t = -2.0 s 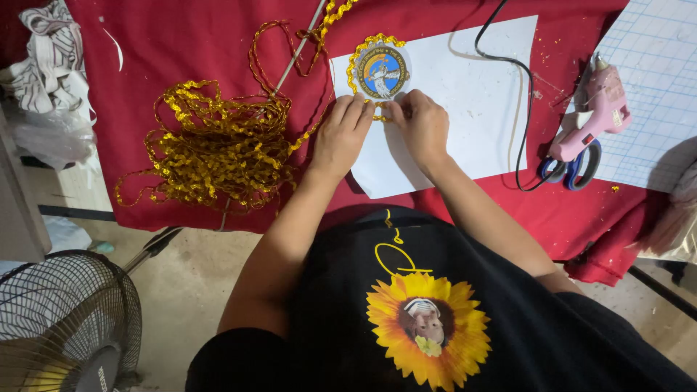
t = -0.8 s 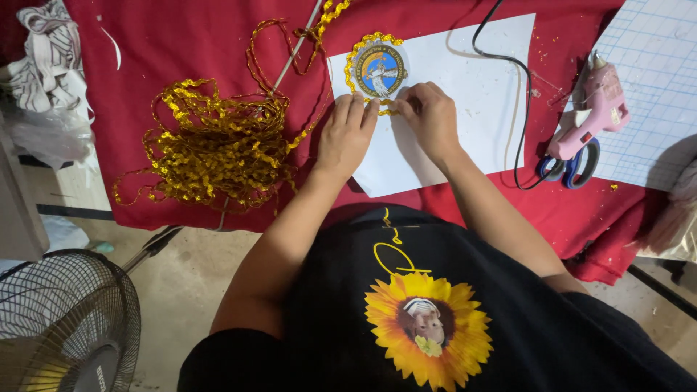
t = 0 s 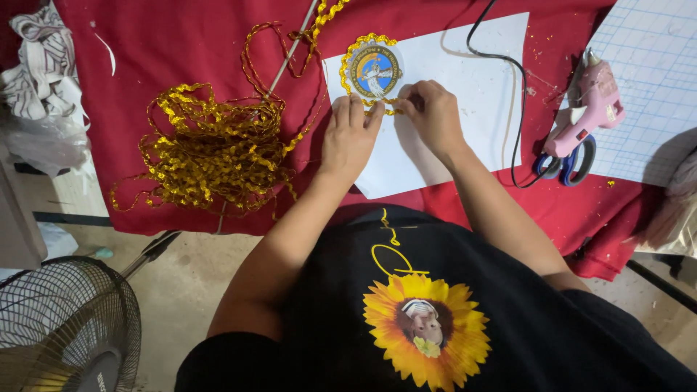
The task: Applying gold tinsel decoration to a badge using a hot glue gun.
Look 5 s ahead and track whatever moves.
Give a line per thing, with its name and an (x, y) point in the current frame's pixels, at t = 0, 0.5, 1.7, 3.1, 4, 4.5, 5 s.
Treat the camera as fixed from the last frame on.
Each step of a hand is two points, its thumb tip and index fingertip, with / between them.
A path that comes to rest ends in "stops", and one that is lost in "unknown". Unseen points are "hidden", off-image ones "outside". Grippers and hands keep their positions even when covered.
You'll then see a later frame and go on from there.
round blue badge with gold edging: (374, 71) (371, 72) (366, 68) (369, 69) (352, 77) (347, 80) (358, 76)
gold tinsel strand: (389, 103) (387, 100) (383, 96) (378, 102) (360, 110) (356, 114) (366, 109)
left hand: (368, 123)/(378, 101) (367, 120)/(375, 101) (367, 120)/(376, 95) (359, 88)/(344, 64) (340, 71)/(338, 47) (336, 70)/(337, 53) (345, 66)/(350, 46)
right hand: (400, 105)/(409, 102) (397, 96)/(409, 94) (394, 89)/(405, 85) (437, 83)/(429, 88) (388, 129)/(394, 93) (401, 102)/(412, 69) (445, 92)/(460, 77)

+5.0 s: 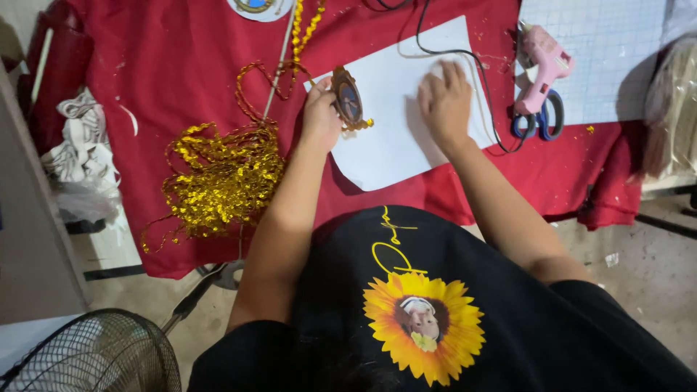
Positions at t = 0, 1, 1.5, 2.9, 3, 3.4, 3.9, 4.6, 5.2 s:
round blue badge with gold edging: (347, 98) (363, 90) stops
pink hot glue gun: (547, 65) (547, 65) (576, 55) (414, 121) (413, 121) (412, 120) (411, 120) (419, 118) (424, 116)
gold tinsel strand: (360, 124) (342, 102) (346, 103) (346, 98) (345, 98) (360, 119) stops
left hand: (334, 93)/(335, 76) (369, 131)/(363, 116) (366, 129)/(371, 115) (357, 117)/(355, 112) stops
right hand: (422, 91)/(431, 75) (504, 108)/(501, 97) (546, 82)/(544, 89) (413, 129)/(409, 135) (412, 129)/(408, 133) (409, 129)/(408, 131) (409, 129)/(409, 132) (417, 126)/(416, 132) (422, 125)/(420, 130)

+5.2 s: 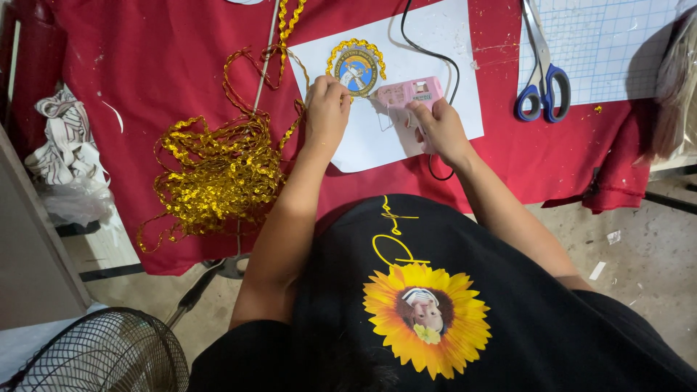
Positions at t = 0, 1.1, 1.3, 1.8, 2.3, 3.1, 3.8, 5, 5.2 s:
pink hot glue gun: (414, 95) (421, 90) (422, 89) (427, 86) (430, 82) (431, 77) (436, 76) (600, 68) (600, 68)
right hand: (414, 103)/(412, 108) (421, 99)/(418, 103) (423, 97)/(420, 100) (426, 93)/(423, 100) (429, 89)/(425, 98) (431, 85)/(426, 91) (436, 85)/(431, 92) (446, 84)/(434, 62) (415, 109)/(407, 86)

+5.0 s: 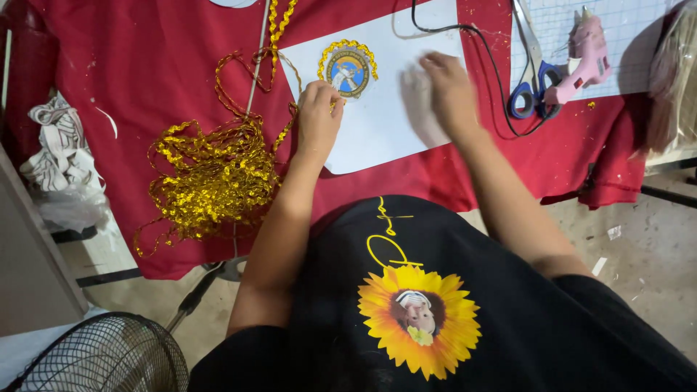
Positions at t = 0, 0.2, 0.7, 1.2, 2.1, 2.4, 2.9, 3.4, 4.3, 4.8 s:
gold tinsel strand: (335, 103) (337, 104) (340, 105) (353, 106) (361, 101) (360, 99) (363, 99) (367, 96) (363, 95) (368, 92)
left hand: (341, 102)/(334, 97) (339, 101)/(333, 98) (348, 106)/(339, 96) (342, 110)/(343, 97) (346, 119)/(350, 100) (347, 119)/(349, 98) (351, 119)/(354, 98) (352, 118)/(357, 92) stops
right hand: (436, 80)/(423, 58) (406, 105)/(397, 82) (366, 121)/(364, 122) (353, 117)/(361, 113) (374, 100)/(381, 100) (370, 96)/(381, 100) (368, 94)/(380, 96) (377, 93)/(382, 89) (370, 87)/(379, 83) (378, 85)/(382, 79)

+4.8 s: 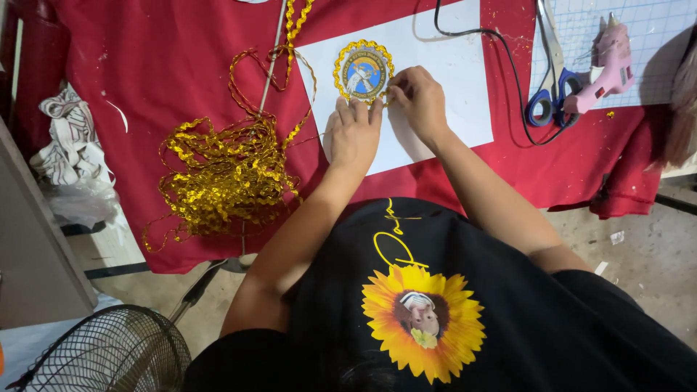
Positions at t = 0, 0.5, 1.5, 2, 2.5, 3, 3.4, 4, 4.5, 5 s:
gold tinsel strand: (382, 97) (382, 95) (385, 90) (386, 84) (385, 81) (386, 80) stops
left hand: (368, 123)/(376, 98) (369, 120)/(374, 97) (372, 117)/(376, 95) (373, 112)/(385, 87) stops
right hand: (393, 90)/(397, 84) (390, 87)/(396, 81) (399, 80)/(395, 72) (398, 81)/(396, 74) (395, 77)/(394, 71) (398, 73)/(392, 70) (399, 80)/(402, 73) (397, 73)/(397, 69) stops

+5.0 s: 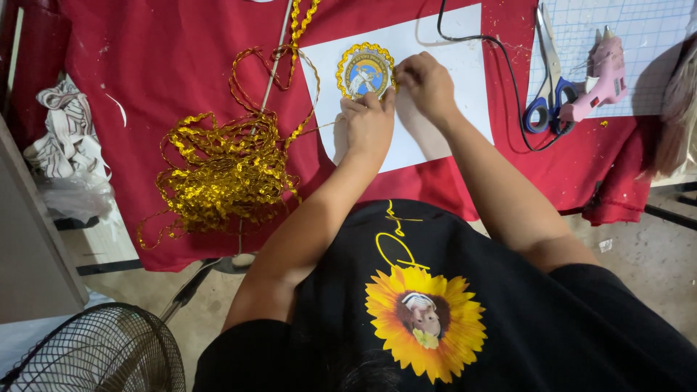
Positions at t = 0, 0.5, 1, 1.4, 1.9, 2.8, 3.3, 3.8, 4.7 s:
round blue badge with gold edging: (365, 74) (365, 75) (366, 73) (362, 70) (357, 72) (352, 80) (349, 61) stops
gold tinsel strand: (394, 83) (393, 81) (384, 91) (383, 89) (379, 88) (374, 95) (368, 77) (371, 86) (371, 87)
white paper sheet: (401, 102) (401, 102) (401, 102) (401, 102) (401, 102) (401, 102) (420, 93) (394, 86) (395, 78)
left hand: (377, 114)/(388, 87) (376, 114)/(386, 88) (355, 106)/(347, 95) (355, 119)/(354, 118) (354, 118)/(354, 113) (348, 100)/(350, 93) (353, 100)/(360, 82) (371, 107)/(375, 92) (415, 113)/(418, 106)
right hand: (402, 76)/(401, 70) (403, 107)/(393, 86) (405, 108)/(393, 87) (410, 76)/(402, 75) (462, 37)/(464, 31) (400, 98)/(396, 101) (364, 90)/(365, 81) (413, 72)/(408, 73) (445, 110)/(433, 99)

